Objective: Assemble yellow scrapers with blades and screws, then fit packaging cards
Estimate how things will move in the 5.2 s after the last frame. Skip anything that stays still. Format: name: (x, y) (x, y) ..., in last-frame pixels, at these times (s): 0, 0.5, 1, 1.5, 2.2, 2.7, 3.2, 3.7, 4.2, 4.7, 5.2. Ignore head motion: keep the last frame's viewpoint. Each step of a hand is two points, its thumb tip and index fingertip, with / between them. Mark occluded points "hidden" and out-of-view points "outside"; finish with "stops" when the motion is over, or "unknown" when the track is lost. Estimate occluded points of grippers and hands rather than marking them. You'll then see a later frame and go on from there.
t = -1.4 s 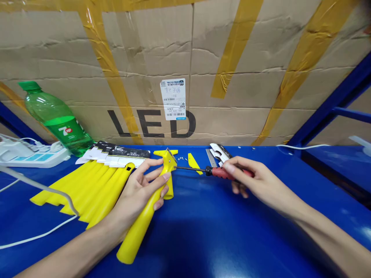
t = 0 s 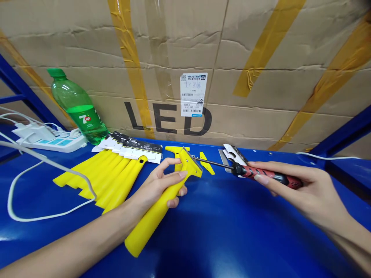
yellow scraper with blade: (162, 202) (162, 205) (162, 206) (164, 212) (169, 214) (168, 216) (167, 211) (165, 205) (166, 212) stops
red and black screwdriver: (250, 171) (246, 175) (243, 175) (246, 174) (244, 171) (246, 173) (243, 172) (237, 168) (241, 170) stops
left hand: (192, 171)/(181, 162) (193, 174)/(182, 165) (195, 173)/(183, 165) (195, 173)/(184, 164) (202, 175)/(185, 165) (200, 178)/(186, 169) (196, 174)/(184, 164) (193, 171)/(181, 161) (198, 175)/(183, 165) (196, 174)/(184, 167) (197, 174)/(181, 164)
right hand: (253, 176)/(247, 165) (250, 180)/(243, 170) (252, 174)/(239, 168) (252, 176)/(247, 166) (271, 155)/(256, 169) (263, 163)/(259, 175) (264, 160)/(252, 170) (253, 172)/(249, 165) (263, 163)/(257, 169) (269, 156)/(255, 168) (251, 180)/(252, 166)

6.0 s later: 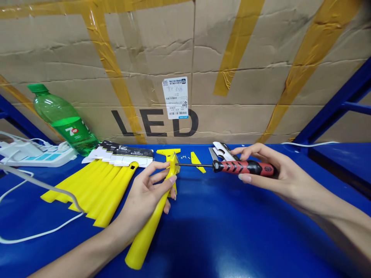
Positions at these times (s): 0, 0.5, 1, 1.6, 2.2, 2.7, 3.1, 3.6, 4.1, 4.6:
yellow scraper with blade: (154, 215) (155, 216) (156, 217) (156, 217) (156, 218) (156, 216) (154, 217) (153, 218) (150, 216) (152, 201)
red and black screwdriver: (226, 167) (225, 166) (227, 169) (227, 168) (227, 168) (226, 167) (225, 168) (225, 176) (222, 179) (242, 160)
left hand: (182, 177)/(170, 168) (183, 177)/(172, 170) (183, 178)/(172, 169) (183, 178)/(172, 170) (182, 177)/(170, 169) (182, 176)/(170, 167) (181, 177)/(169, 170) (181, 175)/(169, 166) (180, 176)/(169, 168) (177, 167)/(168, 159)
right hand: (236, 175)/(239, 163) (235, 169)/(238, 163) (240, 154)/(238, 166) (235, 172)/(233, 163) (237, 176)/(238, 163) (236, 176)/(238, 163) (234, 166)/(235, 167) (232, 188)/(218, 173) (225, 182)/(214, 179) (239, 156)/(232, 147)

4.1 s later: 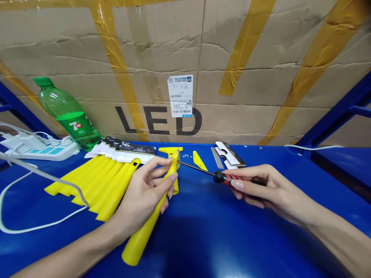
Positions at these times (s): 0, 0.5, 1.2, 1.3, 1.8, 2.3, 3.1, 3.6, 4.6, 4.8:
yellow scraper with blade: (153, 212) (154, 198) (162, 203) (165, 200) (174, 195) (174, 196) (182, 183) (183, 186) (188, 190) (186, 191)
red and black screwdriver: (226, 178) (247, 160) (237, 184) (237, 180) stops
black and white packaging card: (230, 155) (230, 155) (230, 155) (230, 155) (232, 154) (239, 151) (234, 169) (230, 177) (236, 186) (234, 186)
left hand: (183, 174)/(172, 165) (180, 165)/(171, 157) (193, 170)/(181, 159) (200, 174)/(189, 160) (196, 183)/(197, 167) (197, 184)/(186, 158) (174, 190)/(209, 185) (187, 192)/(213, 177) (198, 195)/(215, 181) (197, 196)/(212, 184)
right hand: (228, 182)/(217, 179) (243, 157)/(236, 147) (228, 170)/(222, 164) (238, 157)/(234, 155) (237, 162)/(229, 150) (247, 157)/(242, 154) (231, 166)/(223, 168) (222, 174)/(227, 182) (220, 176)/(225, 180) (220, 178)/(222, 179)

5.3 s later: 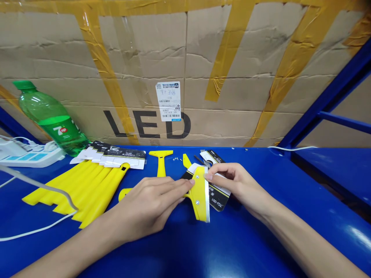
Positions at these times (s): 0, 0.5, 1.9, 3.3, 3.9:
yellow scraper with blade: (170, 194) (165, 192) (165, 194) (156, 134) (163, 141)
black and white packaging card: (210, 188) (204, 182) (205, 181) (193, 157) (195, 159)
left hand: (181, 199)/(195, 188) (181, 200)/(194, 174) (177, 198)/(186, 166) (152, 124)/(158, 122) (163, 135)/(166, 132)
right hand: (202, 180)/(205, 181) (200, 177)/(204, 182) (200, 175)/(201, 181) (197, 151)/(198, 166) (190, 170)/(206, 145)

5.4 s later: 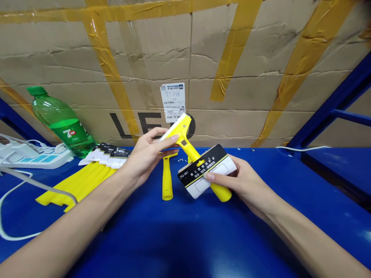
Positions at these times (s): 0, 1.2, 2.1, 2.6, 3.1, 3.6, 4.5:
yellow scraper with blade: (196, 157) (155, 161) (126, 198) (120, 206) stops
black and white packaging card: (207, 171) (178, 129) (126, 163) (131, 159) stops
yellow scraper handle: (167, 175) (167, 175) (167, 175) (167, 175) (167, 176) (168, 168) (175, 168)
left hand: (183, 137)/(178, 134) (161, 173)/(165, 158) (129, 185)/(127, 178) (136, 181)/(138, 185) (174, 170)/(172, 164) (173, 162)/(171, 152) (179, 172)/(178, 165)
right hand: (204, 178)/(205, 162) (172, 127)/(181, 124) (137, 160)/(137, 155) (154, 155)/(153, 152) (214, 150)/(213, 149) (212, 164)/(217, 163) (215, 157)/(214, 154)

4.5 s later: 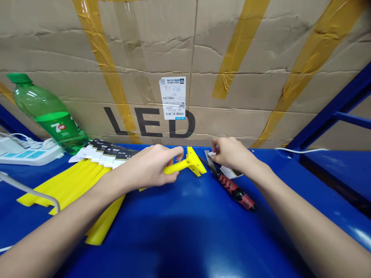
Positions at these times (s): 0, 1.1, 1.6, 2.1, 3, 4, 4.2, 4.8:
yellow scraper handle: (173, 168) (172, 168) (172, 167) (167, 162) (168, 167) (160, 160) (158, 158) (160, 163)
steel scraper blade: (209, 159) (209, 157) (210, 156) (201, 158) (195, 168) (186, 161) (182, 157) (185, 163)
small yellow clamp plate: (201, 166) (201, 166) (201, 166) (201, 166) (201, 166) (201, 166) (192, 163) (203, 163)
left hand: (176, 172)/(176, 165) (174, 172)/(176, 167) (176, 171)/(177, 165) (175, 167)/(181, 155) (173, 172)/(181, 164) (165, 165)/(172, 157) (161, 163)/(169, 155) (164, 167)/(171, 160)
right hand: (214, 157)/(213, 154) (211, 163)/(213, 158) (213, 161)/(212, 156) (199, 159)/(197, 155) (189, 168)/(190, 161) (196, 164)/(199, 162) (196, 170)/(199, 167) (203, 173)/(195, 156)

